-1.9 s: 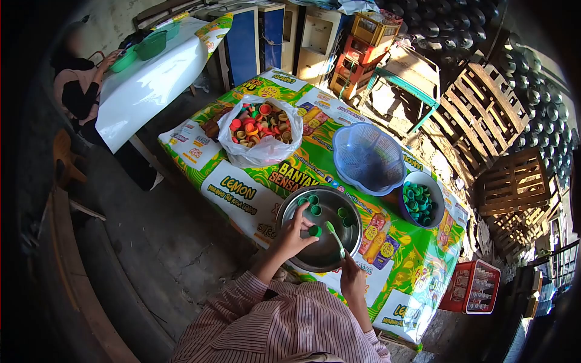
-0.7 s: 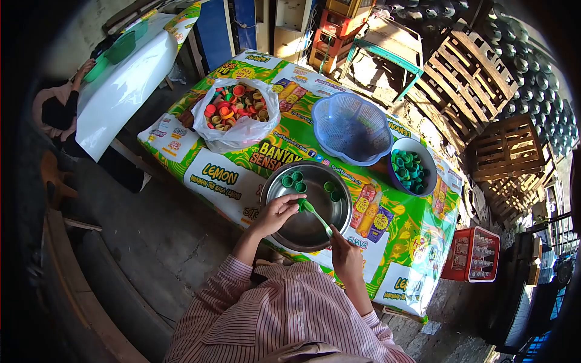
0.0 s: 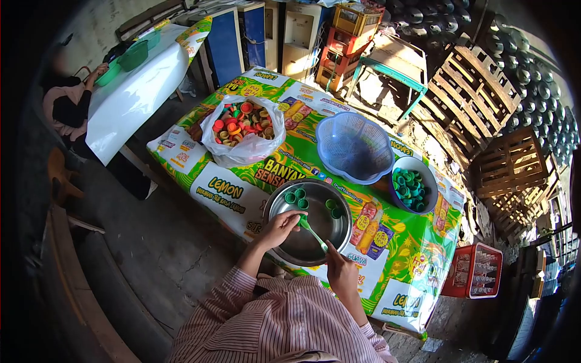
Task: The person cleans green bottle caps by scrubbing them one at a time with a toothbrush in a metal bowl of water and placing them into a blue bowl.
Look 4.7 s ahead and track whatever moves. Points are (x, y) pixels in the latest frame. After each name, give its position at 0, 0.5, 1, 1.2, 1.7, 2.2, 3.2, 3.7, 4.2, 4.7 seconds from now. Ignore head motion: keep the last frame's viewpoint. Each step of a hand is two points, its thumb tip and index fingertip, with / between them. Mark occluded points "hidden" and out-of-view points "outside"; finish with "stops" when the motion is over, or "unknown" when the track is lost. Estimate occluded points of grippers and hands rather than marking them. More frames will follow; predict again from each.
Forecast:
green and white toothbrush: (319, 239) (319, 241) (320, 237) (322, 236) (317, 238) (318, 235) (340, 230) (322, 233) stops
dark green bottle cap: (301, 219) (301, 221) (300, 220) (298, 220) (301, 219) (301, 216) (302, 207) (302, 213) (298, 216) (296, 221)
left hand: (298, 218)/(306, 214) (299, 215)/(300, 221) (300, 211)/(300, 223) (298, 210)/(300, 218) (300, 211)/(300, 220) (300, 209)/(300, 219) (303, 214)/(307, 189) (297, 212)/(305, 206) (293, 213)/(304, 211) (293, 210)/(296, 227)
right hand: (328, 257)/(330, 242) (334, 257)/(334, 242) (333, 253)/(333, 239) (332, 254)/(331, 240) (331, 255)/(330, 241) (328, 254)/(327, 241) (346, 248)/(348, 237) (334, 253)/(335, 236) (332, 252)/(333, 235) (339, 251)/(339, 234)

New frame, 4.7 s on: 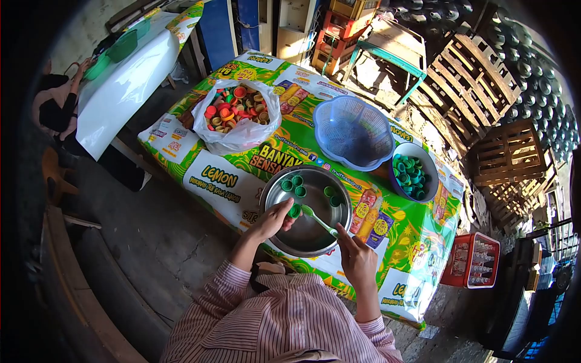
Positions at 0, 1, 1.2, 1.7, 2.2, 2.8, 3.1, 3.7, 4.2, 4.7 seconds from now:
green and white toothbrush: (324, 225) (321, 230) (320, 231) (316, 228) (336, 235) (326, 224) (345, 215) (416, 196) (391, 225) (346, 223)
dark green bottle cap: (294, 211) (299, 218) (296, 217) (296, 213) (295, 209) (317, 230) (339, 222) hidden hidden hidden
dark green bottle cap: (335, 201) (335, 201) (335, 201) (335, 201) (335, 201) (335, 201) (335, 201) (330, 205) (325, 209) (292, 215)
left hand: (291, 199)/(294, 217) (303, 202)/(291, 226) (301, 201)/(290, 227) (303, 209)/(285, 225) (297, 215)/(300, 197) (318, 239)/(314, 226) (316, 237)/(314, 218) (333, 208)/(335, 193) (321, 214)/(323, 209) (294, 221)/(294, 193)
right hand: (340, 242)/(339, 225) (345, 237)/(338, 223) (349, 238)/(338, 223) (344, 232)/(332, 222) (351, 248)/(350, 236) (322, 240)/(325, 241) (340, 227)/(344, 231) (406, 208)/(419, 195) (381, 236)/(388, 227) (339, 235)/(344, 226)

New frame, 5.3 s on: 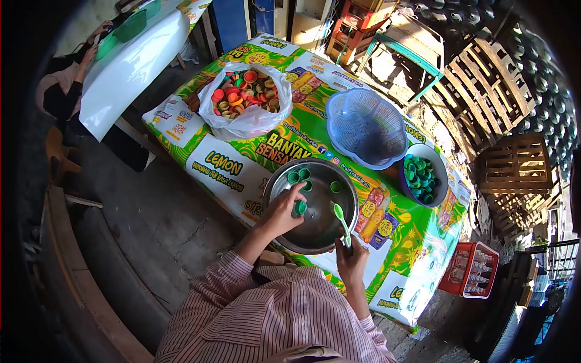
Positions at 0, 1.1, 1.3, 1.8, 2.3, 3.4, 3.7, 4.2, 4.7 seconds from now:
green and white toothbrush: (346, 228) (328, 219) (322, 223) (325, 225) (323, 221) (316, 223) (319, 227) (316, 228) (314, 229)
left hand: (302, 215)/(305, 183) (304, 215)/(280, 165) (304, 216)/(279, 167) (308, 220)/(296, 177) (298, 204)/(304, 190) (285, 201)/(293, 215) (290, 208)/(300, 206) (290, 207)/(297, 210) (290, 205)/(299, 213)
right hand: (337, 241)/(342, 233) (336, 243)/(338, 222) (333, 248)/(332, 227) (335, 248)/(335, 229) (333, 248)/(333, 229) (331, 245)/(328, 226) (328, 250)/(326, 232) (332, 246)/(329, 230) (327, 250)/(326, 234)

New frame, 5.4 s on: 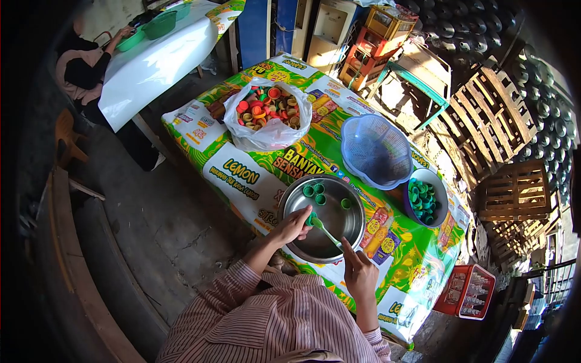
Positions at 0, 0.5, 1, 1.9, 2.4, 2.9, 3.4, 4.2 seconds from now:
green and white toothbrush: (331, 237) (334, 236) (332, 241) (343, 235) (337, 234) (352, 233) (353, 234) (349, 239)
dark green bottle cap: (310, 218) (312, 222) (313, 225) (320, 224) (326, 213) (324, 218) (321, 207) (324, 220)
left hand: (309, 205)/(313, 220) (316, 205)/(310, 227) (319, 210)/(309, 231) (331, 213)/(317, 229) (332, 216)/(327, 207) (324, 226)/(325, 212) (317, 217)/(320, 202) (320, 228)/(327, 216)
right hand: (348, 257)/(345, 239) (347, 256)/(346, 237) (353, 260)/(348, 241) (361, 251)/(357, 235) (346, 258)/(348, 244) (358, 256)/(363, 241) (359, 259)/(362, 245) (357, 259)/(360, 246)

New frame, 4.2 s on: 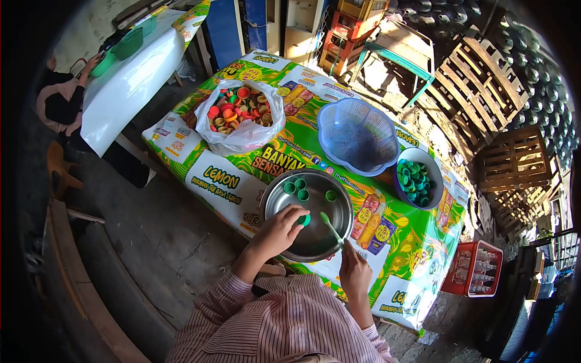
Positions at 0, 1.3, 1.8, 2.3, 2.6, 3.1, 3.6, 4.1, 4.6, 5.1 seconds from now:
green and white toothbrush: (336, 234) (431, 186) (384, 231) (357, 240) (356, 240) (347, 229) (328, 230) (336, 227) (341, 225) (328, 231)
light green bottle cap: (330, 195) (331, 195) (313, 216) (300, 221) (300, 220) (302, 222) (302, 218) (309, 216) stops
left hand: (301, 227)/(307, 213) (329, 204)/(331, 196) (310, 223)/(315, 214) (299, 229)/(304, 195) (301, 228)/(305, 195) (301, 228)/(300, 188) (303, 225)/(284, 178) (311, 224)/(289, 176) (309, 223)/(314, 208) (303, 215)/(310, 203)
right hand: (347, 254)/(349, 240) (421, 204)/(436, 192) (376, 243)/(386, 231) (351, 251)/(358, 236) (349, 254)/(356, 241) (342, 252)/(351, 238) (335, 253)/(337, 235) (341, 250)/(344, 233) (343, 252)/(346, 235) (337, 254)/(340, 236)

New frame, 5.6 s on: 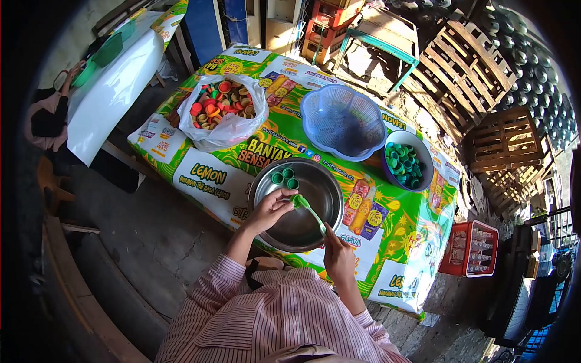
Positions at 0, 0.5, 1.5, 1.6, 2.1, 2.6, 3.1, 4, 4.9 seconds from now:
green and white toothbrush: (316, 217) (313, 217) (306, 223) (313, 221) (313, 219) (305, 224) (309, 226) (345, 213) (423, 141)
light green bottle cap: (297, 200) (294, 201) (289, 200) (290, 204) (293, 204) (288, 206) (291, 211) (297, 213) (408, 151)
left hand: (290, 203)/(296, 192) (287, 198)/(296, 195) (281, 195)/(291, 206) (282, 195)/(290, 209) (286, 194)/(294, 207) (284, 192)/(288, 213) (296, 197)/(284, 216) (299, 221)/(300, 191) (295, 195)/(295, 183)
right hand: (327, 242)/(326, 224) (323, 243)/(322, 227) (323, 243)/(321, 224) (327, 242)/(326, 224) (329, 240)/(326, 223) (325, 242)/(322, 225) (336, 239)/(328, 224) (343, 236)/(347, 224) (415, 158)/(426, 147)

